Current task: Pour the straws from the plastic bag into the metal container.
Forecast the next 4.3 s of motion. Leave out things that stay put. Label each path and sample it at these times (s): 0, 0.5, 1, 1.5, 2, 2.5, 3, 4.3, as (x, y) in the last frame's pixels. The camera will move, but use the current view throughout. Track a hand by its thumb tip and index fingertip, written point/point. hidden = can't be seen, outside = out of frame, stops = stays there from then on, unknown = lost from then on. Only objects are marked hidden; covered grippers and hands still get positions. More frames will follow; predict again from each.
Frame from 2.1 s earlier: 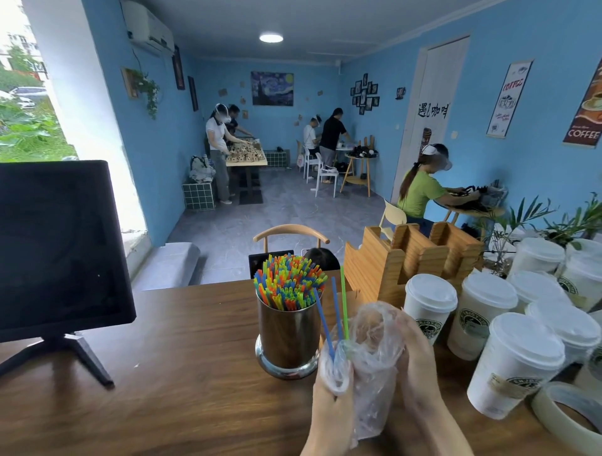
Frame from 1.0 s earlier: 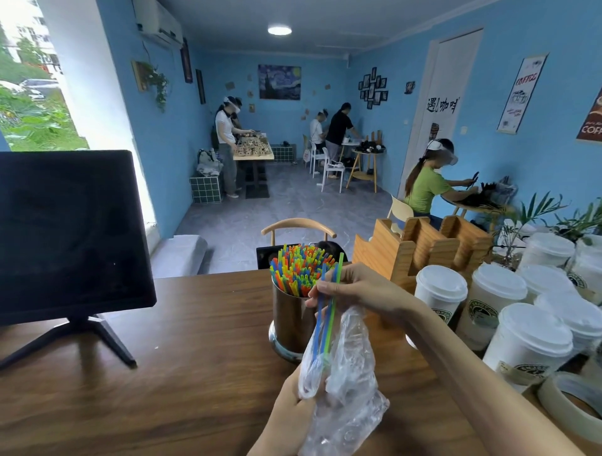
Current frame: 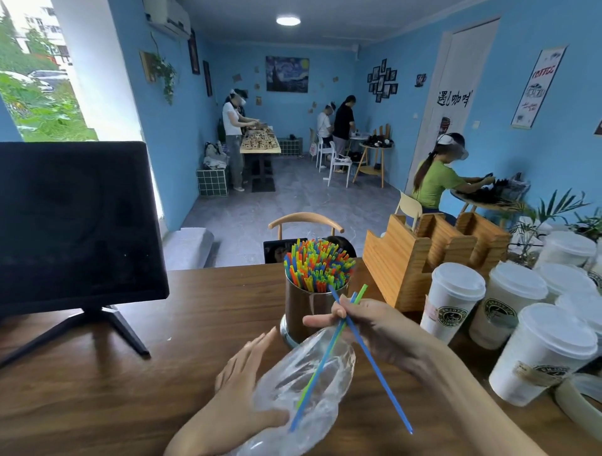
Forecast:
clear plastic bag: (301, 397) (315, 422) (319, 419) (308, 411) (245, 406) (252, 396) stops
bunch of blue and green straws: (339, 353) (339, 365) (343, 370) (368, 346) (358, 222) (360, 221) (350, 227) hidden
left hand: (291, 420)/(284, 332) (338, 365)/(339, 354) (339, 351)/(336, 354) (306, 343)/(291, 358) (226, 357)/(228, 340) (234, 302)/(236, 290) (273, 284)/(274, 277) (276, 268)/(278, 259)
right hand: (336, 297)/(343, 317) (331, 312)/(338, 333) (336, 324)/(340, 335) (375, 302)/(371, 311) (383, 172)/(378, 192) (398, 166)/(389, 190) (382, 171)/(379, 198) (322, 241)/(323, 220)

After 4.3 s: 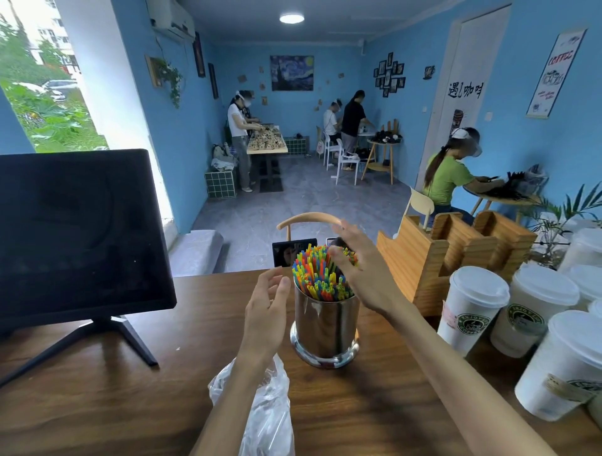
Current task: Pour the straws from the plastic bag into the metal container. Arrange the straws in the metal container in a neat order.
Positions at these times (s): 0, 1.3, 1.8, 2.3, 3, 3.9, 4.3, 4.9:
clear plastic bag: (265, 409) hidden hidden hidden (356, 376) stops

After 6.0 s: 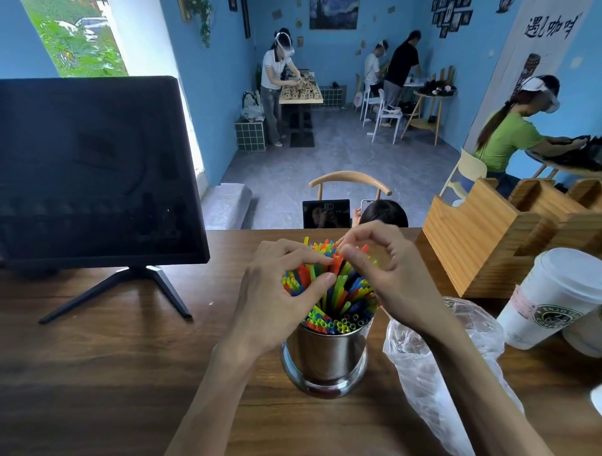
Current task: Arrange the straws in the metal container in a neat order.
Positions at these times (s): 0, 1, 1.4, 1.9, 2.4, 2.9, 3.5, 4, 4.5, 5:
red straw: (336, 266) (295, 216) (333, 276) (328, 288) hidden hidden hidden hidden hidden hidden
yellow straw: hidden hidden hidden hidden hidden (321, 269) (384, 225) (353, 259) (334, 285) (334, 285)
yellow straw: hidden hidden hidden hidden hidden hidden hidden hidden (293, 247) (307, 240)
left hand: (333, 276)/(331, 260) (265, 172)/(263, 159) (348, 252)/(346, 236) (328, 256)/(329, 255) (338, 279)/(340, 249) (320, 248)/(314, 225) (319, 248)/(296, 233) (306, 239)/(306, 223) (292, 208)/(291, 198) (256, 195)/(249, 192)
right hand: (340, 246)/(342, 247) (340, 280)/(337, 267) (344, 266)/(342, 259) (333, 303)/(336, 293) (337, 265)/(333, 258) (334, 269)/(329, 256) (429, 214)/(421, 214) (356, 233)/(360, 207) (363, 234)/(345, 240) (347, 229)/(334, 220)

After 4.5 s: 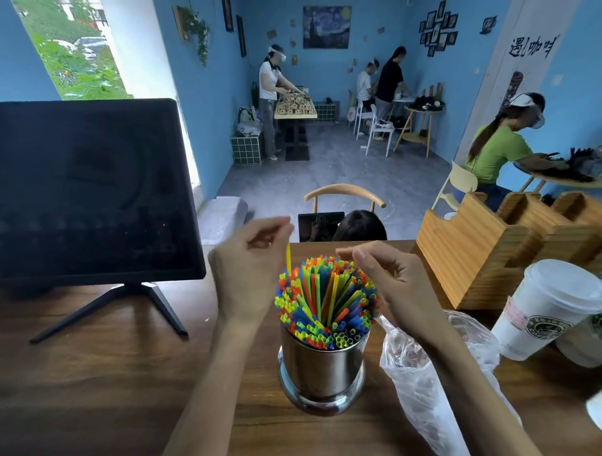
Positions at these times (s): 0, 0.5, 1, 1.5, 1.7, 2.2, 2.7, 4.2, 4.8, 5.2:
yellow straw: (289, 263) (302, 257) (339, 230) (364, 259) (334, 301) (330, 305) stops
left hand: (288, 225)/(286, 215) (253, 214)/(245, 211) (256, 227)/(249, 221) (332, 293)/(333, 282) (327, 272)/(331, 263) (326, 274)/(336, 265) (324, 271)/(333, 265) (327, 265)/(327, 272) (316, 247)/(321, 254) (327, 261)/(319, 265)
right hand: (357, 250)/(339, 255) (341, 245)/(329, 236) (389, 238)/(372, 220) (372, 218)/(399, 188) (333, 268)/(333, 274) (341, 271)/(340, 271) (336, 276)/(337, 272) (343, 268)/(342, 265) (329, 261)/(319, 253) (334, 259)/(323, 257)

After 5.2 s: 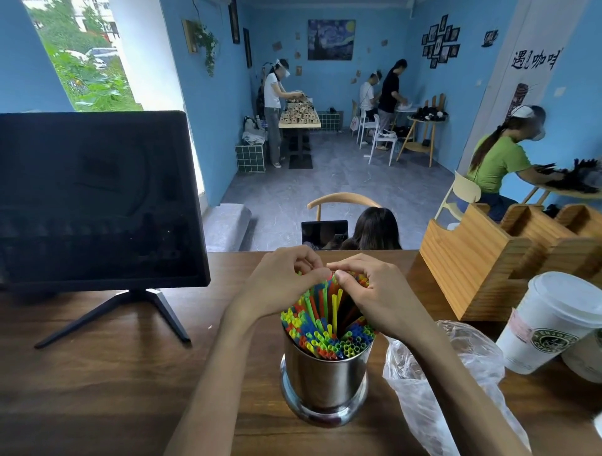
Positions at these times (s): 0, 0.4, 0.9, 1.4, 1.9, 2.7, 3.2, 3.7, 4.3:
red straw: hidden (303, 242) (359, 242) (346, 271) (337, 307) hidden hidden hidden hidden
bunch of blue straws: hidden hidden hidden hidden hidden (321, 285) (322, 272) stops
left hand: (330, 271)/(323, 274) (284, 190)/(281, 195) (304, 273)/(293, 255) (322, 283)/(328, 278) (325, 280)/(326, 272) (324, 251)/(327, 240) (326, 256)/(328, 224) (332, 250)/(325, 219) (333, 251)/(328, 223)
right hand: (338, 269)/(327, 267) (316, 283)/(307, 261) (404, 211)/(398, 221) (340, 239)/(349, 217) (351, 248)/(338, 286) (327, 274)/(321, 260) (317, 275)/(314, 270) (321, 272)/(315, 278) (318, 279)/(311, 278)

